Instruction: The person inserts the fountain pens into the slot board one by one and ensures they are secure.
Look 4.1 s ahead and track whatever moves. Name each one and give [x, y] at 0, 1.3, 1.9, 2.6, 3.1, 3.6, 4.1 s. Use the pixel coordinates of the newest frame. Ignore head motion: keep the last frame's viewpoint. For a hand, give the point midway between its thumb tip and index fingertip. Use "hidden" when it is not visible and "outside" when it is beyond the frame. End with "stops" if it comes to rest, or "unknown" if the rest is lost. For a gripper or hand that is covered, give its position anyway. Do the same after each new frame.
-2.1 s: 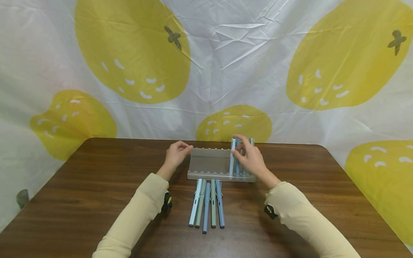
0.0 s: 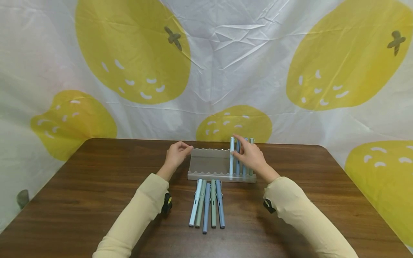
blue fountain pen: [220, 204] [220, 204] [220, 204] [233, 207] stops
right hand: [232, 142] [223, 174] [220, 181] [226, 183] [223, 186] [221, 189] [222, 186]

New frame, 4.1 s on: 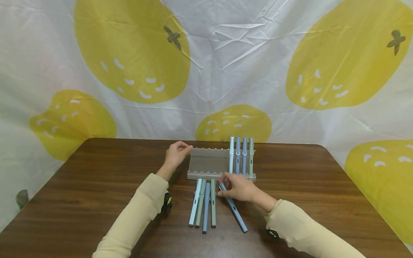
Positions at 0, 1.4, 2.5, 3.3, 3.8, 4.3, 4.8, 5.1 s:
blue fountain pen: [233, 207] [231, 183] [230, 159] [228, 154] [227, 156] stops
right hand: [221, 185] [226, 160] [230, 140] [232, 136] [229, 141] [228, 141] [227, 144] [226, 143]

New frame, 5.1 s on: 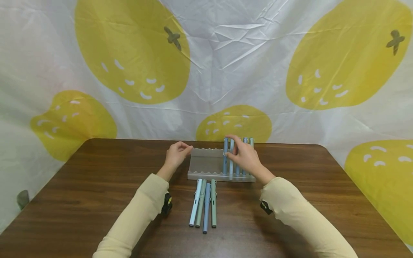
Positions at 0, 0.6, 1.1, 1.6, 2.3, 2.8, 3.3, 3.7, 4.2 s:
green fountain pen: [214, 204] [214, 204] [214, 204] [214, 204] [214, 204] [214, 204] [214, 204] [213, 204] [224, 208]
right hand: [226, 144] [226, 143] [226, 143] [226, 142] [224, 155] [220, 169] [216, 179] [214, 183] [219, 185]

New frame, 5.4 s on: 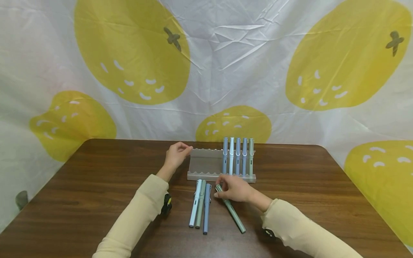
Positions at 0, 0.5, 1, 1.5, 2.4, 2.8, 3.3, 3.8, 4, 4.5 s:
green fountain pen: [230, 208] [231, 202] [228, 191] [224, 180] [224, 163] [223, 157] [222, 152] [221, 155] stops
right hand: [218, 186] [220, 177] [222, 165] [222, 156] [223, 143] [224, 137] [224, 134] [223, 139] [223, 140] [221, 141]

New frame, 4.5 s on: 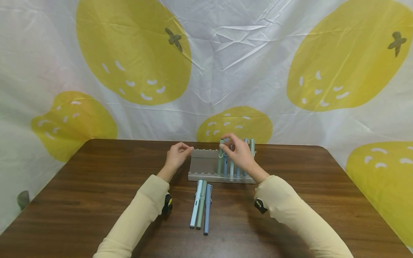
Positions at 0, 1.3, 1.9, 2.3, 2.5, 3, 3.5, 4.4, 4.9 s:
slate blue fountain pen: [208, 209] [208, 209] [208, 209] [208, 209] [208, 209] [208, 209] [207, 208] [217, 210] [222, 211]
right hand: [222, 142] [220, 143] [221, 142] [221, 149] [220, 155] [216, 178] [210, 183] [215, 187] [212, 189]

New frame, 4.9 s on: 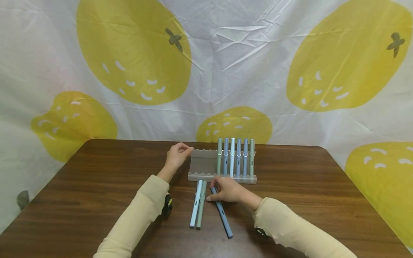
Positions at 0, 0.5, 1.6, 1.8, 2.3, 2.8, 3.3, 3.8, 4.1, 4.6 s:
slate blue fountain pen: [222, 212] [218, 213] [221, 196] [219, 191] [217, 179] [216, 165] [216, 155] stops
right hand: [212, 190] [212, 190] [215, 171] [215, 167] [217, 157] [218, 146] [219, 138] [219, 141] stops

